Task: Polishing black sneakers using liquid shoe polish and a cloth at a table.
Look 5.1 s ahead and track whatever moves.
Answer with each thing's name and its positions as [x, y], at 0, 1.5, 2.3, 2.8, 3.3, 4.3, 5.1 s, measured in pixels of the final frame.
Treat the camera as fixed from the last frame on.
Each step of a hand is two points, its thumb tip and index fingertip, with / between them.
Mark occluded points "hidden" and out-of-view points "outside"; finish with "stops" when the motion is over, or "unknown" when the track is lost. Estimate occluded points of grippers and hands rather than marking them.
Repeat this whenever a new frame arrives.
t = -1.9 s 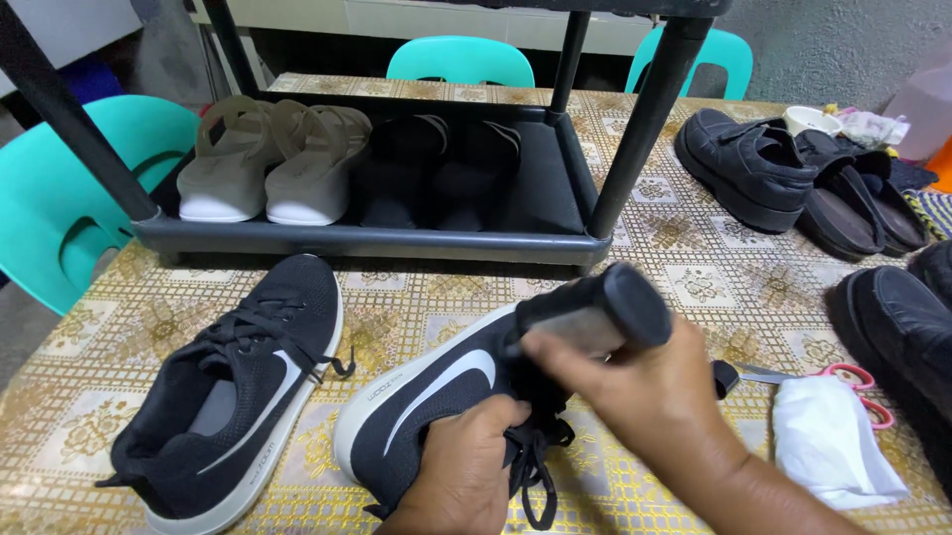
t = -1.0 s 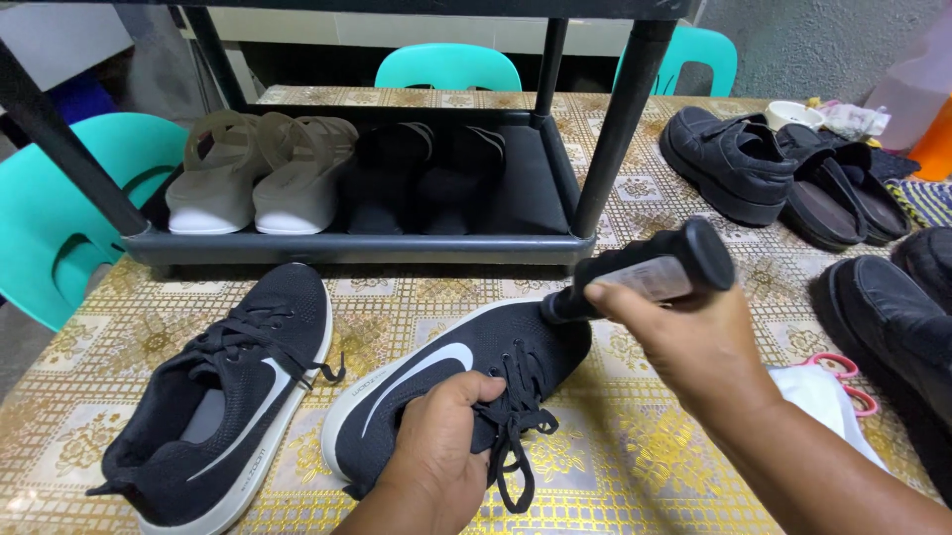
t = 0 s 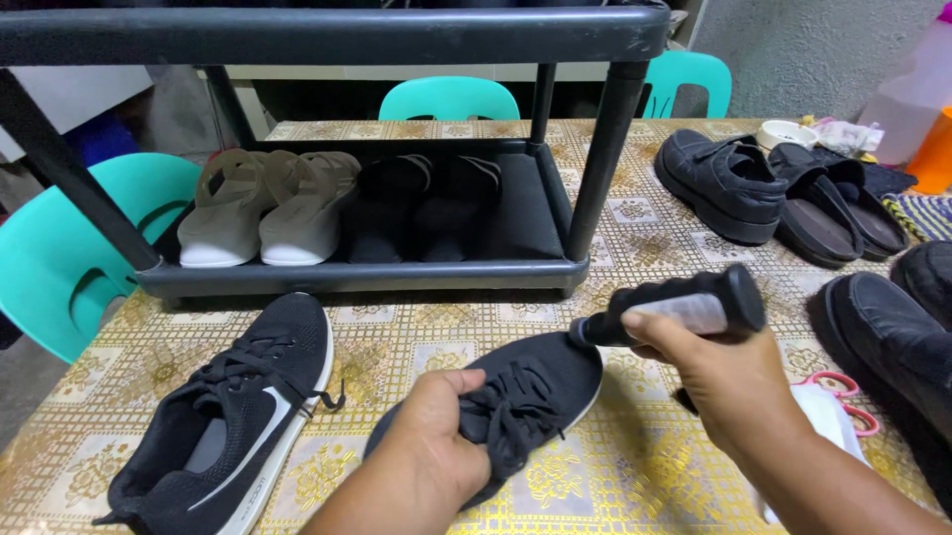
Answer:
black sneaker with white swoosh: [494, 404] [500, 424] [499, 421] [498, 419] [493, 421] [522, 427] [552, 422]
black shoe polish bottle: [672, 312] [650, 342] [684, 315] [695, 394] [667, 324] [680, 331] [686, 334]
left hand: [481, 371]/[519, 366] [503, 377]/[541, 384] [497, 375]/[540, 381] [502, 376]/[545, 377] [497, 377]/[537, 379] [538, 392]/[525, 417] [529, 347]/[572, 368]
right hand: [640, 328]/[647, 322] [601, 367]/[610, 353] [637, 328]/[647, 316] [649, 402]/[650, 390] [618, 337]/[633, 328] [639, 341]/[644, 331] [640, 347]/[648, 345]

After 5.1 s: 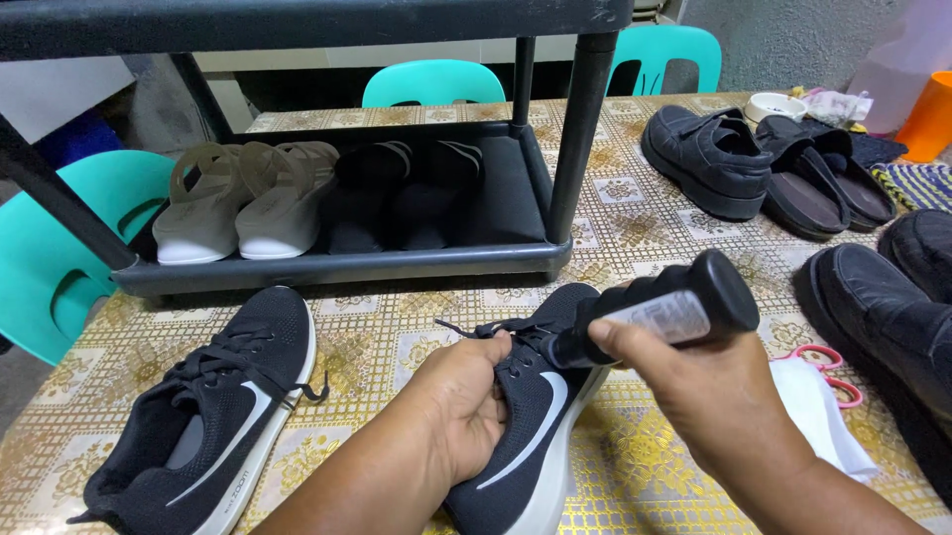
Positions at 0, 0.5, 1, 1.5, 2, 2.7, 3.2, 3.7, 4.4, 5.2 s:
black sneaker with white swoosh: [528, 409] [534, 410] [529, 409] [523, 407] [524, 405] [530, 406] [537, 427] [517, 398] [529, 407] [459, 386]
black shoe polish bottle: [654, 315] [674, 297] [690, 290] [673, 328] [695, 361] [725, 372] [659, 377] [852, 293] [739, 313] [652, 289]
left hand: [504, 335]/[547, 354] [507, 336]/[548, 356] [499, 333]/[541, 356] [492, 336]/[529, 354] [491, 339]/[533, 352] [497, 342]/[543, 360] [511, 334]/[549, 346] [474, 327]/[506, 350] [532, 352]/[516, 389] [443, 333]/[443, 373]
right hand: [609, 330]/[618, 328] [620, 313]/[633, 312] [635, 311]/[646, 295] [631, 340]/[637, 317] [651, 378]/[667, 363] [690, 372]/[712, 364] [604, 394]/[616, 359] [898, 275]/[865, 274] [715, 302]/[711, 310] [655, 285]/[620, 295]

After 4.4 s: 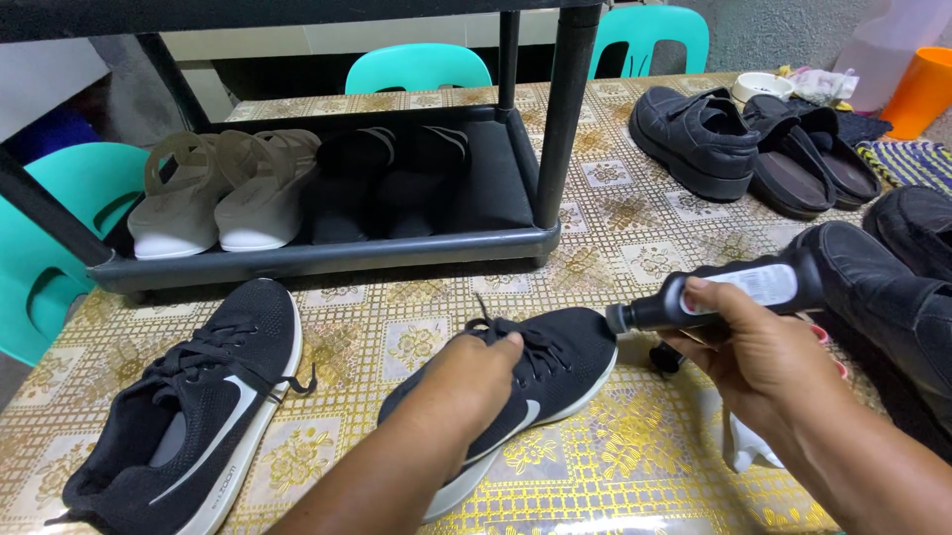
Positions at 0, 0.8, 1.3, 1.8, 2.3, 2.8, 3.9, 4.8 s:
black sneaker with white swoosh: [513, 394] [442, 374] [445, 390] [472, 412] [478, 417] [480, 413] [466, 386] [468, 397]
black shoe polish bottle: [721, 294] [637, 273] [633, 285] [633, 285] [633, 285] [633, 285] [633, 285] [634, 272]
white cloth: [751, 438] [751, 438] [743, 427] [700, 399] [578, 325] [593, 349] [724, 404] [782, 363]
left hand: [515, 339]/[501, 377] [425, 321]/[426, 363] [471, 352]/[478, 374] [462, 345]/[488, 365] [466, 351]/[503, 370] [473, 348]/[511, 365] [480, 356]/[496, 393] [508, 379]/[510, 420]
right hand: [699, 285]/[695, 293] [640, 270]/[606, 280] [727, 345]/[706, 365] [707, 389]/[719, 373] [591, 356]/[586, 321] [601, 393]/[587, 349] [747, 403]/[736, 361] [637, 279]/[608, 291]

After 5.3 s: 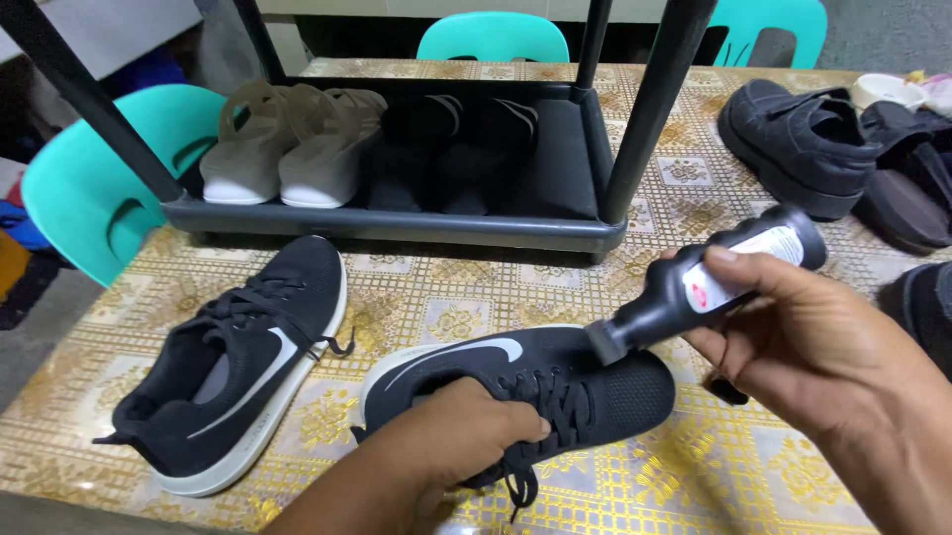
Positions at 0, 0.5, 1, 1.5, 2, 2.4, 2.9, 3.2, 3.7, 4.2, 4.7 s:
black shoe polish bottle: [711, 282] [627, 287] [630, 299] [603, 294] [637, 283] [626, 299] [571, 271] [589, 291] [667, 301] [712, 372] [689, 386]
left hand: [544, 425]/[545, 439] [540, 436]/[543, 434] [535, 441]/[529, 435] [534, 444]/[535, 438] [536, 445]/[541, 438] [535, 445]/[538, 447] [532, 444]/[534, 444] [533, 449]/[534, 448] [533, 419]/[543, 418] stops
right hand: [718, 254]/[719, 251] [616, 276]/[618, 245] [610, 304]/[614, 269] [579, 299]/[584, 268] [610, 286]/[611, 260] [590, 307]/[594, 279] [541, 281]/[556, 252] [571, 291]/[578, 266] [628, 311]/[633, 283] [668, 390]/[684, 357] [643, 403]/[664, 360]

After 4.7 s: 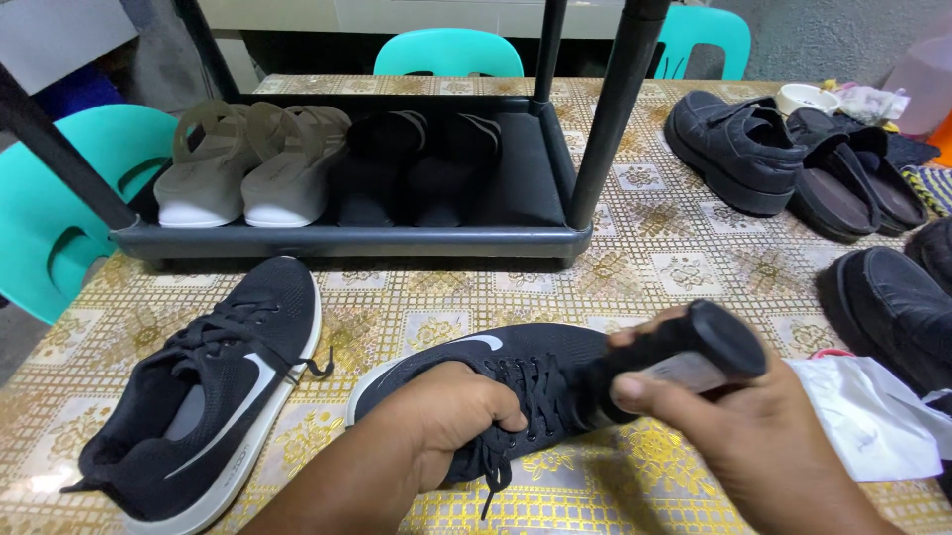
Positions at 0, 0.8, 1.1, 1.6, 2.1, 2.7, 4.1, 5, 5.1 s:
black sneaker with white swoosh: [491, 394] [493, 400] [450, 423] [431, 422] [429, 422] [429, 423] [447, 416] [454, 390] [452, 390]
black shoe polish bottle: [666, 367] [716, 267] [728, 297] [612, 344] [624, 332] [704, 269] [652, 341] [657, 304] [660, 309]
left hand: [519, 417]/[525, 418] [452, 359]/[495, 341] [449, 371]/[497, 368] [450, 370]/[486, 364] [448, 373]/[483, 371] [495, 359]/[527, 344] [521, 342]/[537, 338] [502, 300]/[517, 317] [504, 301]/[515, 317]
right hand: [623, 390]/[638, 349] [747, 215]/[748, 232] [742, 271]/[744, 281] [576, 371]/[592, 325] [588, 360]/[602, 316] [707, 258]/[721, 238] [623, 354]/[640, 333] [644, 298]/[654, 291] [645, 306]/[651, 301]

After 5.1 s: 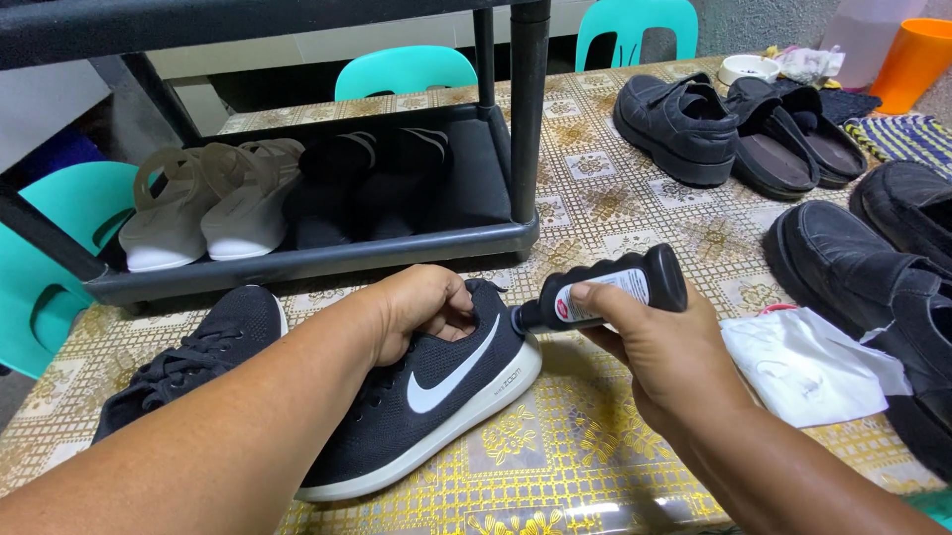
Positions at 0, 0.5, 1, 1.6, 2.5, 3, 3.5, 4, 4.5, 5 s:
black sneaker with white swoosh: [424, 394] [427, 389] [442, 339] [482, 377] [485, 412] [490, 409] [491, 415] [501, 414] [458, 459] [444, 471]
black shoe polish bottle: [602, 293] [585, 347] [710, 265] [724, 256] [758, 327] [747, 320] [702, 306] [713, 301] [532, 298] [495, 293]
left hand: [465, 303]/[478, 318] [467, 296]/[483, 317] [437, 265]/[476, 273] [526, 299]/[526, 326] [601, 380]/[571, 430] [653, 442]/[573, 431] [617, 434]/[572, 417] [592, 466]/[560, 440] outside/[527, 477] outside/[506, 529]
right hand: [587, 292]/[595, 286] [570, 349]/[572, 337] [736, 242]/[727, 249] [707, 241]/[726, 188] [757, 312]/[754, 313] [757, 302]/[745, 308] [698, 299]/[697, 291] [722, 280]/[709, 278] [531, 273]/[529, 276] [479, 281]/[481, 273]

